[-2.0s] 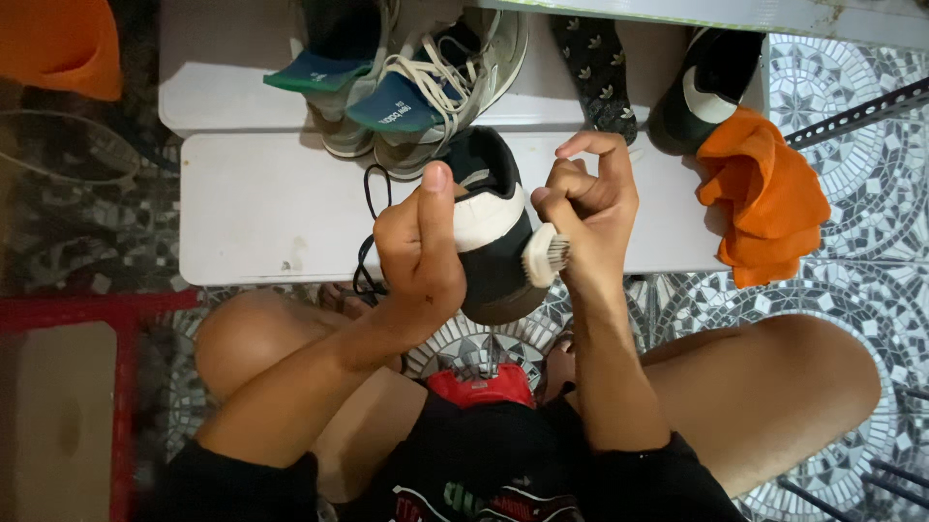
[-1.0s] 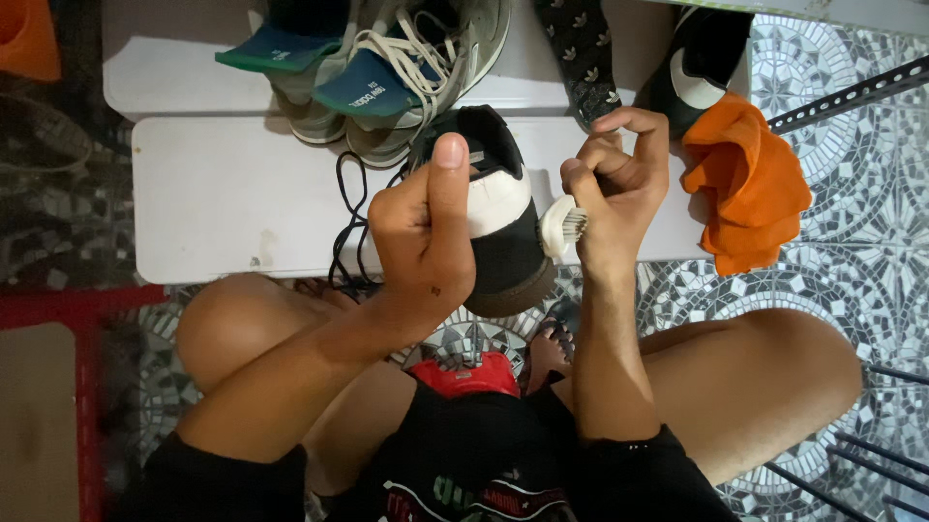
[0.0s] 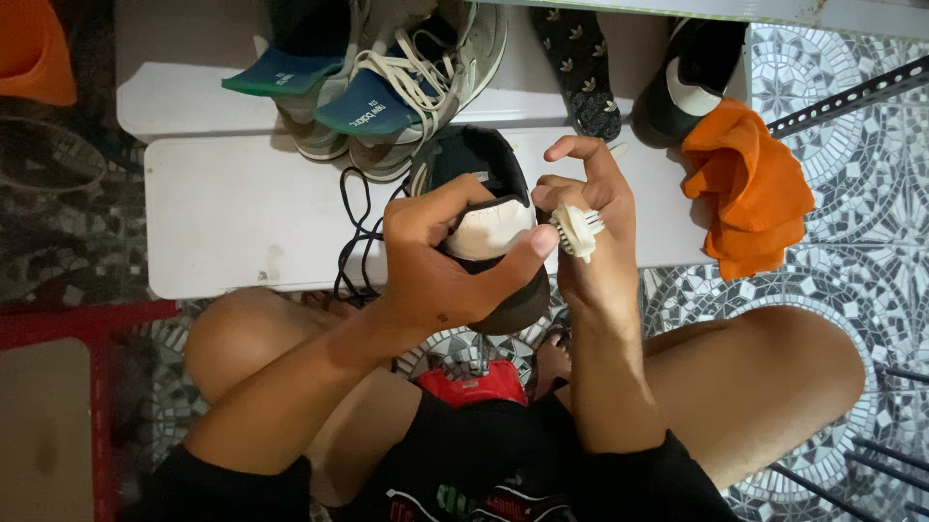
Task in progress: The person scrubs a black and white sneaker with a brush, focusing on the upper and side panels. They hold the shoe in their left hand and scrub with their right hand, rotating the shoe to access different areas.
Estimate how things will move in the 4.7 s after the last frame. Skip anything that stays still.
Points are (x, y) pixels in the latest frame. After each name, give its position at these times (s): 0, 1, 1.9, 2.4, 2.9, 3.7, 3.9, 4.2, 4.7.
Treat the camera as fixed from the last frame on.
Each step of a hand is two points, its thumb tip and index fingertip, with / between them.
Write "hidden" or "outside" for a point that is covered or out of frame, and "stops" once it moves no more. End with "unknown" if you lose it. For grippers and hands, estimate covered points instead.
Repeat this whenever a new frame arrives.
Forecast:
black sneaker with white stripes: (482, 218) (474, 223) (459, 234) (433, 240) (408, 237) (389, 236) (350, 242) (348, 255) (367, 235)
white-headed shoe brush: (575, 228) (545, 245) (497, 258) (485, 245) (447, 266) (449, 232) (375, 254) (375, 219) (392, 184)
left hand: (544, 226)/(513, 233) (427, 162)/(460, 227) (397, 192)/(445, 233) (359, 190)/(405, 241) (302, 202)/(363, 253) (320, 181)/(341, 235) (255, 204)/(298, 264) (227, 203)/(273, 278) (238, 197)/(272, 270)
right hand: (533, 201)/(552, 157) (555, 170)/(580, 153) (502, 185)/(533, 162) (490, 183)/(512, 164) (449, 196)/(471, 194) (461, 174)/(481, 170) (374, 182)/(380, 173) (368, 150)/(366, 144) (396, 129)/(397, 120)

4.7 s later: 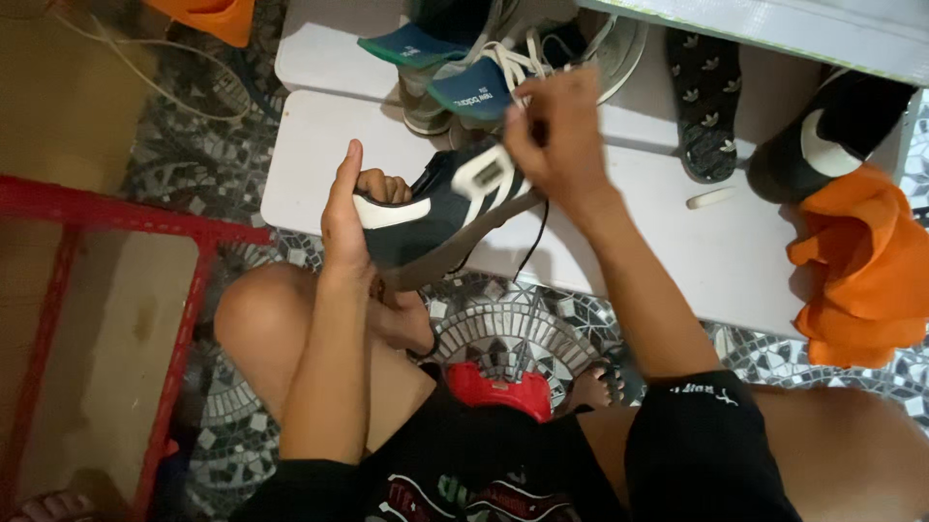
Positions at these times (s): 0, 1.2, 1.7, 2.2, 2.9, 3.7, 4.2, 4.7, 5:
black sneaker with white stripes: (456, 207) (472, 211) (470, 203) (465, 207) (475, 207) (487, 207) (483, 209) (483, 209) (500, 213)
white-headed shoe brush: (491, 167) (463, 237) (461, 248) (503, 189) (484, 206) (479, 219) (486, 233) (487, 243) (566, 152)
left hand: (359, 145)/(367, 216) (371, 159)/(394, 221) (373, 156)/(394, 229) (371, 143)/(369, 217) (388, 139)/(380, 211) (405, 148)/(399, 214) (420, 151)/(405, 217) (432, 157)/(416, 229) (432, 161)/(422, 226)
right hand: (510, 116)/(513, 108) (453, 190)/(462, 180) (467, 204)/(470, 195) (504, 147)/(522, 140) (467, 171)/(527, 168) (472, 170)/(515, 168) (472, 196)/(524, 187) (483, 205)/(532, 193) (571, 112)/(604, 126)

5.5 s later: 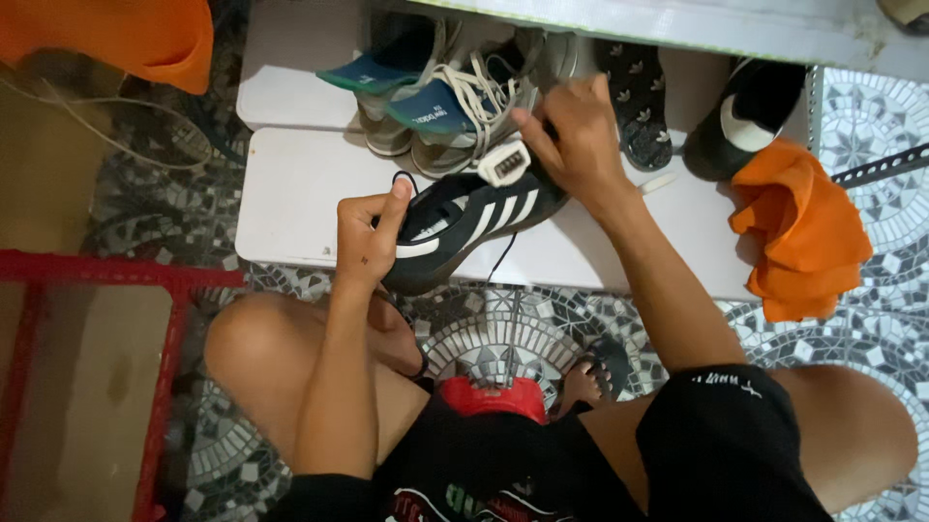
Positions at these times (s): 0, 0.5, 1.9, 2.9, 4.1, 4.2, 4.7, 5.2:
black sneaker with white stripes: (467, 218) (458, 216) (460, 196) (458, 194) (462, 196) (459, 198) (455, 202) (447, 200)
white-headed shoe brush: (509, 160) (492, 179) (487, 217) (481, 208) (462, 193) (475, 166) (496, 132) (474, 212)
left hand: (402, 179)/(392, 245) (389, 172)/(373, 232) (356, 150)/(385, 219) (350, 154)/(367, 222) (346, 156)/(380, 217) (346, 155)/(379, 218) (350, 155)/(382, 219) (339, 162)/(387, 220)
right hand: (507, 123)/(539, 128) (497, 138)/(526, 150) (502, 226)/(514, 218) (494, 210)/(506, 215) (477, 198)/(495, 206) (486, 180)/(505, 192) (509, 151)/(517, 145) (489, 178)/(517, 189)

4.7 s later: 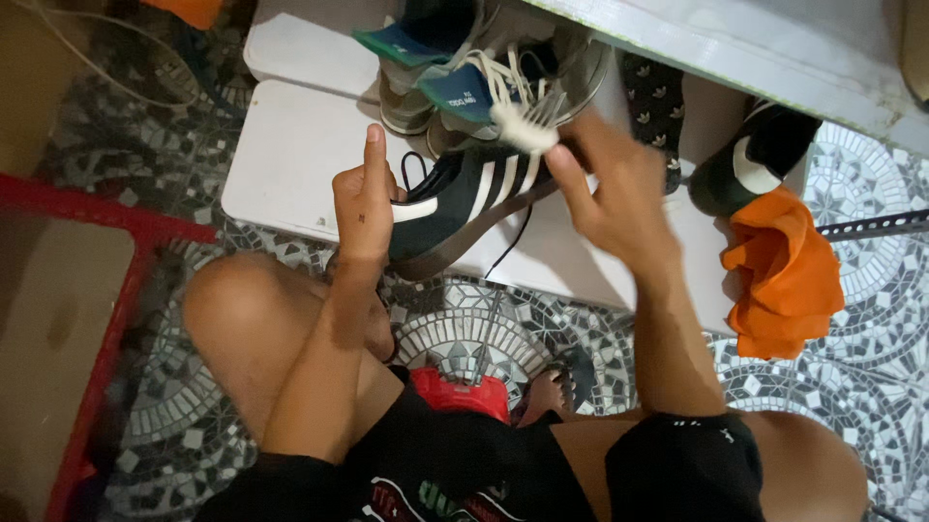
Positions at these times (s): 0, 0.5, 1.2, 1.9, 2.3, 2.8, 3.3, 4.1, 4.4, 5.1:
black sneaker with white stripes: (472, 196) (464, 192) (470, 203) (480, 204) (489, 203) (491, 200) (532, 193) (569, 232) (553, 234) (567, 235)
white-headed shoe brush: (530, 132) (488, 209) (501, 209) (488, 225) (484, 240) (483, 228) (642, 195) (588, 253) (590, 247) (581, 249)
left hand: (372, 128)/(393, 201) (359, 134)/(398, 202) (404, 133)/(400, 207) (434, 159)/(417, 219) (412, 135)/(418, 194) (450, 234)/(442, 226) (497, 230)/(485, 224) (535, 216)/(520, 228) (523, 201)/(504, 221) (523, 188)/(484, 230)
right hand: (541, 154)/(547, 149) (510, 177)/(534, 193) (527, 154)/(561, 179) (494, 195)/(546, 191) (496, 211)/(540, 202) (492, 191)/(526, 187) (717, 155)/(710, 166) (629, 221)/(646, 239) (636, 207)/(642, 236) (622, 216)/(643, 239)

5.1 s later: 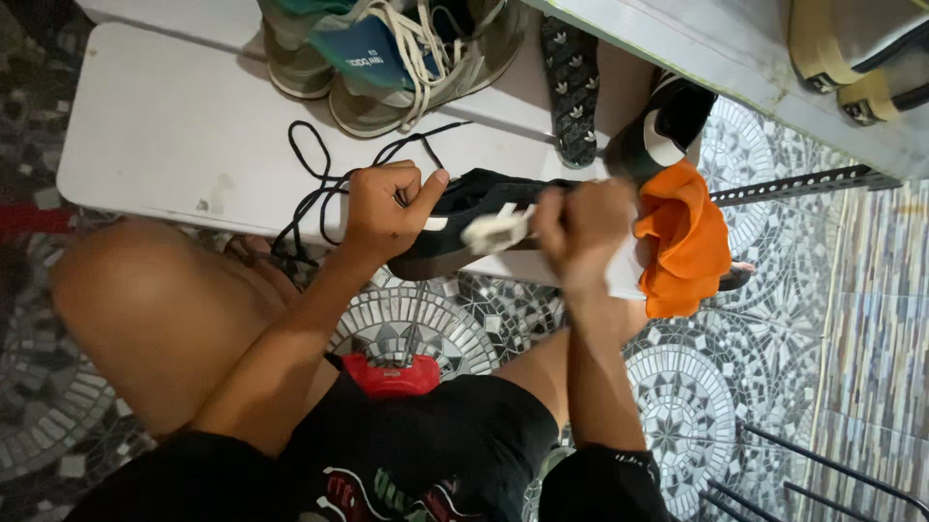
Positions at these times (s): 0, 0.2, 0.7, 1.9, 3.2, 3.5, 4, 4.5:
white-headed shoe brush: (505, 229) (502, 223) (554, 193) (465, 273) (470, 251) (531, 210) (462, 244) (457, 251)
right hand: (544, 195)/(565, 217) (537, 194)/(556, 224) (592, 182)/(590, 214) (522, 242)/(530, 273) (520, 210)/(539, 242) (560, 189)/(578, 224) (478, 195)/(513, 208) (469, 207)/(506, 218)

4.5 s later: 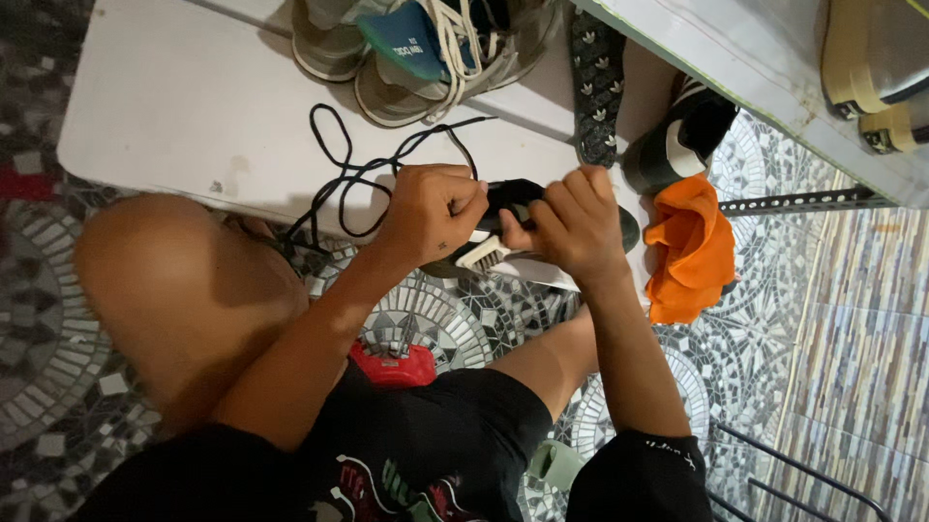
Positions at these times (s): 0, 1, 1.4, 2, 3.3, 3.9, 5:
black sneaker with white stripes: (520, 225) (516, 221) (532, 227) (527, 219) (564, 245) (559, 237) (570, 217)
white-headed shoe brush: (488, 252) (510, 250) (582, 199) (520, 229) (541, 239) (544, 242) (602, 216)
left hand: (487, 176)/(445, 222) (490, 181)/(452, 224) (491, 179)/(448, 223) (486, 170)/(448, 215) (529, 268)/(521, 229) (517, 277)/(532, 248) (535, 254)/(530, 233)
right hand: (505, 209)/(539, 221) (530, 207)/(568, 224) (610, 153)/(637, 183) (558, 200)/(590, 229) (582, 221)/(583, 250) (588, 227)/(592, 259) (636, 223)/(623, 250)

